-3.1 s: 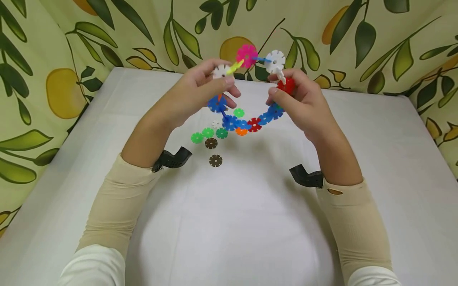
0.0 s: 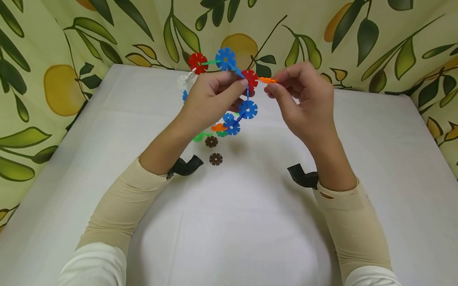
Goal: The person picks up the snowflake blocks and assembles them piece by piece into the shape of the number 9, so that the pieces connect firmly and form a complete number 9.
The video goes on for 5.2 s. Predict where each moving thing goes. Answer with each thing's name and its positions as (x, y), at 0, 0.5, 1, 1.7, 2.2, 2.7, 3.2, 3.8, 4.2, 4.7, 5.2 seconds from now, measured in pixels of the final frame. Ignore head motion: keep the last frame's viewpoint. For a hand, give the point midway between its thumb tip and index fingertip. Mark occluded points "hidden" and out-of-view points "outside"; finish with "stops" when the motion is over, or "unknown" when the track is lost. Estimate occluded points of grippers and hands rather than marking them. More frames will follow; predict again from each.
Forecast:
ring of multicolored snowflake blocks: (220, 91) (222, 94) (222, 105) (227, 108) (204, 62) (212, 71) (226, 79) (211, 97) (211, 102) stops
orange snowflake block: (268, 80) (264, 85) (263, 94) (263, 98) (239, 60) (227, 57) (232, 53) (260, 84) (259, 93) (259, 100) (257, 100)
brown snowflake block: (216, 159) (216, 159) (216, 159) (216, 159) (216, 159) (222, 161) (258, 138) (283, 84) (276, 91) (275, 98) (271, 98)
left hand: (250, 85) (253, 88) (254, 100) (256, 101) (239, 65) (239, 63) (246, 57) (259, 79) (259, 88) (263, 95) (262, 96)
right hand: (275, 81) (273, 82) (273, 90) (273, 91) (250, 98) (221, 168) (255, 145) (290, 86) (284, 93) (280, 100) (274, 99)

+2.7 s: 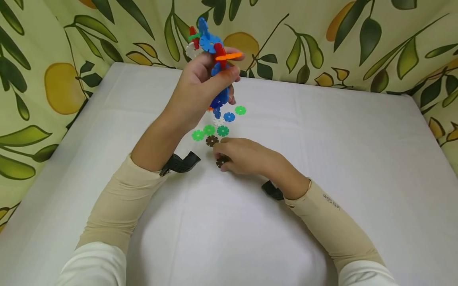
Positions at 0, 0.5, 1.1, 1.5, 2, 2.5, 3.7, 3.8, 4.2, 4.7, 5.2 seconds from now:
ring of multicolored snowflake blocks: (213, 70) (228, 79) (213, 96) (212, 102) (213, 104) (213, 104) (221, 97) (218, 98) (216, 98) (194, 82) (218, 91)
orange snowflake block: (229, 56) (234, 52) (262, 83) (261, 93) (261, 99) (259, 99) (264, 91) (262, 93) (258, 107) (291, 113) (265, 87)
brown snowflake block: (223, 160) (260, 138) (287, 84) (279, 91) (279, 98) (274, 97) (283, 95) (281, 100) (274, 117) (314, 118) hidden
left hand: (240, 63) (248, 56) (261, 78) (262, 88) (265, 95) (263, 96) (256, 81) (253, 83) (256, 93) (233, 65) (250, 67)
right hand: (222, 167) (257, 145) (292, 86) (286, 93) (282, 100) (276, 99) (266, 91) (267, 90) (270, 109) (292, 115) (268, 86)

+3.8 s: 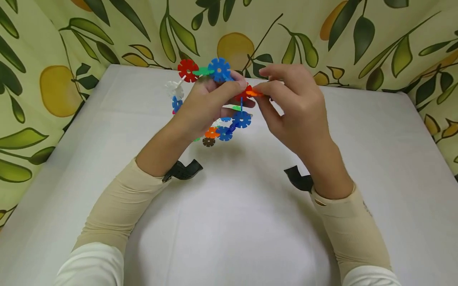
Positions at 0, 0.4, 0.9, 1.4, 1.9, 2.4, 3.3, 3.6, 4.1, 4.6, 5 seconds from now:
ring of multicolored snowflake blocks: (212, 98) (210, 98) (188, 83) (211, 92) (214, 93) (222, 99) (219, 100) (216, 100) (210, 99) (190, 81) (189, 78)
orange snowflake block: (254, 93) (251, 107) (282, 112) (257, 86) (254, 85) (257, 92) (235, 97) (234, 101) (232, 96) (220, 62) (218, 69)
brown snowflake block: (271, 99) (265, 116) (303, 118) hidden hidden hidden hidden hidden hidden (234, 63) (227, 69)
left hand: (246, 83) (249, 92) (226, 66) (242, 67) (248, 76) (248, 79) (239, 68) (243, 76) (241, 74) (217, 45) (215, 44)
right hand: (259, 90) (263, 108) (283, 114) (260, 86) (259, 90) (264, 96) (243, 102) (240, 105) (239, 101) (251, 88) (211, 148)

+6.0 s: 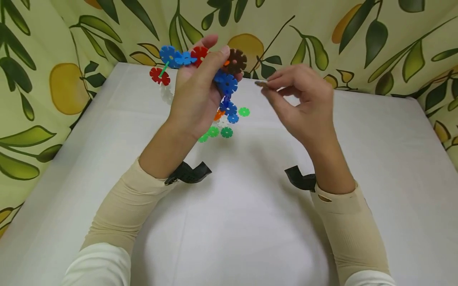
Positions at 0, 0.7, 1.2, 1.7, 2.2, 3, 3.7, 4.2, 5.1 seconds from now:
ring of multicolored snowflake blocks: (199, 83) (206, 93) (215, 97) (203, 92) (210, 100) (220, 105) (259, 104) (262, 122) (218, 111)
orange snowflake block: (226, 63) (236, 71) (237, 73) (239, 77) (238, 78) (236, 83) (261, 66) hidden hidden
brown snowflake block: (235, 61) (245, 69) (246, 70) (248, 76) (247, 76) (247, 80) (276, 53) (255, 76) (213, 69)
brown snowflake block: (262, 83) (258, 83) (262, 82) (261, 85) (253, 91) (252, 92) (292, 58) (277, 75) (233, 72)
left hand: (224, 42) (232, 53) (236, 57) (237, 57) (236, 60) (236, 65) (275, 88) unknown
right hand: (265, 91) (269, 85) (273, 83) (271, 86) (264, 93) (259, 88) (287, 77) (277, 91) (231, 123)

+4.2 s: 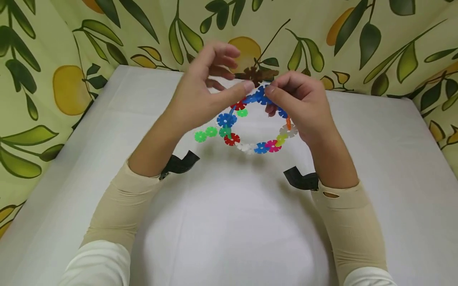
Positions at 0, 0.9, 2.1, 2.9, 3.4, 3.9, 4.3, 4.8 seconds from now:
ring of multicolored snowflake blocks: (258, 121) (215, 110) (233, 120) (237, 117) (234, 122) (219, 118) (207, 110) (203, 117)
brown snowflake block: (250, 76) (210, 70) (226, 79) (229, 80) (230, 85) (205, 69) (193, 64) (197, 69)
brown snowflake block: (268, 74) (229, 72) (243, 77) (246, 79) (244, 82) (221, 66) (209, 64) hidden
blue snowflake block: hidden (230, 119) (264, 70) (265, 74) (256, 77) (235, 60) (223, 59) (226, 66)
teal green snowflake block: (225, 132) (225, 132) (225, 132) (225, 132) (225, 132) (225, 132) (233, 119) (245, 99)
right hand: (272, 91) (229, 123) (268, 61) (269, 65) (261, 68) (262, 75) (224, 132) (229, 136)

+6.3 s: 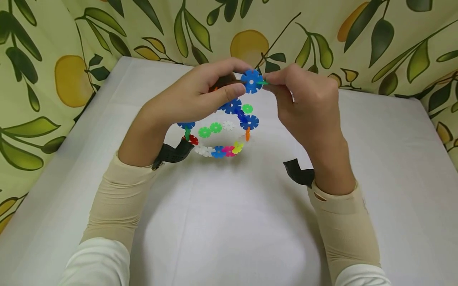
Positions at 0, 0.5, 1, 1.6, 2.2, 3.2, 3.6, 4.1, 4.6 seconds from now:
ring of multicolored snowflake blocks: (218, 127) (229, 122) (227, 117) (226, 123) (229, 128) (224, 127) (225, 127) (227, 138) (221, 133)
brown snowflake block: (225, 81) (229, 77) (223, 73) (222, 83) (225, 85) (221, 87) (221, 88) (229, 100) (217, 89)
blue snowflake block: (252, 81) (255, 71) (248, 67) (249, 81) (248, 86) (245, 88) (245, 89) (249, 98) (237, 87)
teal green snowflake block: (263, 83) (271, 71) (266, 64) (266, 84) (266, 89) (263, 91) (263, 92) (267, 100) (257, 89)
light green snowflake block: (248, 109) (248, 109) (248, 109) (248, 110) (248, 112) (276, 92) (291, 92) (284, 98) (277, 86)
left hand: (250, 82) (253, 76) (248, 74) (253, 91) (256, 95) (253, 99) (252, 100) (257, 111) (246, 99)
right hand: (270, 76) (276, 59) (260, 98) (250, 123) (251, 126) (275, 95) (291, 89) (286, 90) (275, 75)

